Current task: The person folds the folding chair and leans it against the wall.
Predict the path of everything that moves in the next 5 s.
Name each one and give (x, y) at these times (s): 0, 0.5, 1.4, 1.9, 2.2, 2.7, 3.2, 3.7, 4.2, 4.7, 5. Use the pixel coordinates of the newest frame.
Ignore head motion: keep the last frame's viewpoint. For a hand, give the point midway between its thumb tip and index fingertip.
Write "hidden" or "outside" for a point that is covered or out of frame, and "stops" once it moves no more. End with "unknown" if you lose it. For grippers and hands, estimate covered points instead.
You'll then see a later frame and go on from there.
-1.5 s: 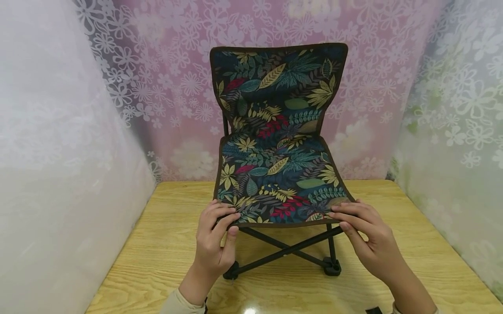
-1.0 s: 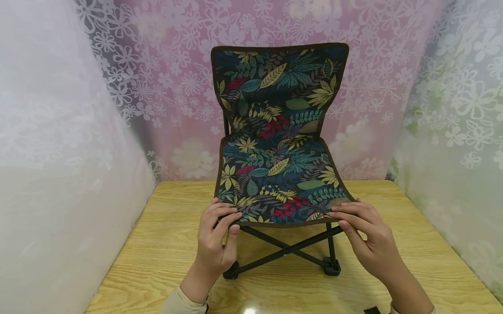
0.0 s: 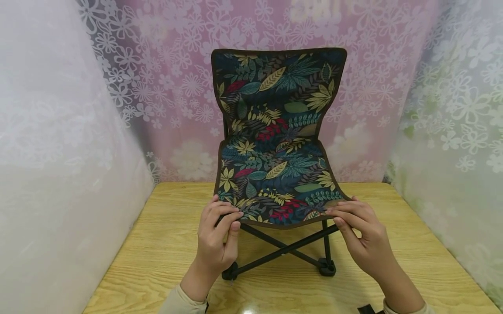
left hand: (246, 219) (248, 217) (252, 213) (256, 211) (256, 210) (257, 208) (257, 204) (257, 200) (258, 199) stops
right hand: (336, 216) (336, 215) (335, 209) (334, 205) (333, 204) (332, 202) (329, 199) (327, 197) (327, 195) stops

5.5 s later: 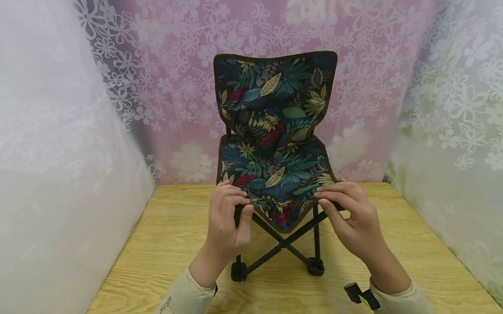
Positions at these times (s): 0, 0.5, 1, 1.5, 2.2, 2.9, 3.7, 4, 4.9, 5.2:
left hand: (255, 204) (255, 207) (251, 212) (250, 218) (244, 224) (244, 220) (243, 214) (244, 213) stops
right hand: (322, 198) (331, 200) (342, 203) (346, 209) (352, 215) (350, 216) (343, 211) (343, 211) (340, 208) (340, 208)

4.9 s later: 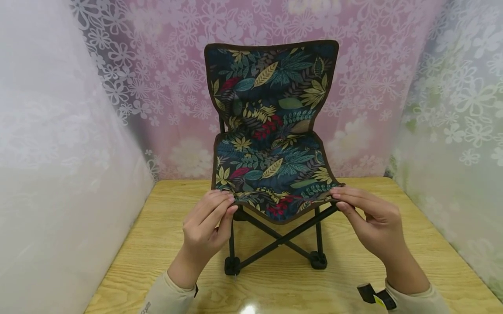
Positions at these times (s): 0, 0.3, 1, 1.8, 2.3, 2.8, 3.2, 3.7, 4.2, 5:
left hand: (243, 202) (243, 202) (242, 199) (244, 194) (244, 192) (245, 189) (246, 188) (248, 185) (248, 184) (248, 179)
right hand: (340, 200) (341, 200) (338, 198) (335, 192) (333, 190) (331, 187) (331, 186) (330, 184) (328, 182) (322, 177)

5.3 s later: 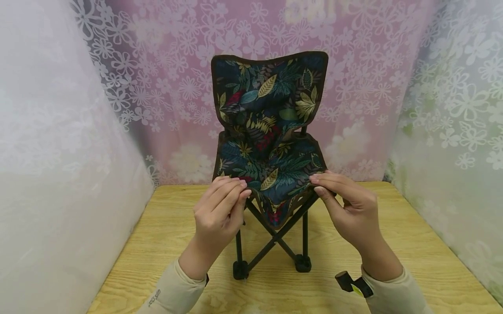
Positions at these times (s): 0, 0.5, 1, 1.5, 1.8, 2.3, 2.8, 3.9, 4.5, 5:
left hand: (255, 188) (256, 183) (256, 180) (257, 175) (261, 174) (266, 172) (270, 171) (275, 172) stops
right hand: (319, 186) (314, 181) (309, 178) (304, 175) (302, 174) (295, 173) (288, 173) (281, 174) stops

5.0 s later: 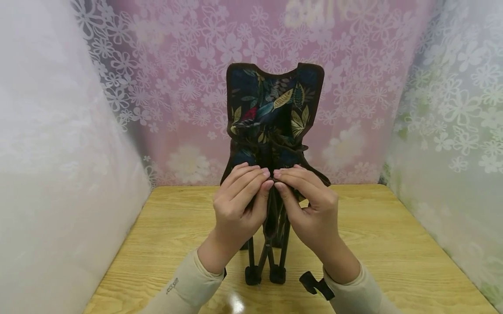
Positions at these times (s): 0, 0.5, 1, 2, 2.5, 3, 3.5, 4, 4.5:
left hand: (277, 178) (277, 179) (277, 180) (273, 184) (267, 185) (262, 188) (257, 193) (251, 200) (252, 204)
right hand: (281, 181) (283, 181) (284, 181) (294, 183) (299, 184) (302, 186) (308, 189) (315, 193) (316, 195)

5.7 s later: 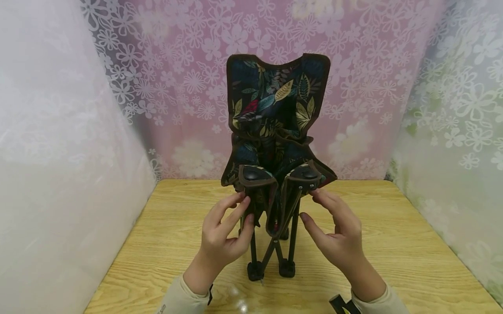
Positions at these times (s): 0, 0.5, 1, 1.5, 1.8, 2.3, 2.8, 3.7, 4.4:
left hand: (255, 207) (253, 208) (253, 210) (253, 212) (253, 215) (253, 218) (252, 219) (259, 238) (259, 241)
right hand: (312, 203) (309, 207) (307, 210) (305, 214) (306, 217) (303, 220) (302, 221) (298, 231) (294, 239)

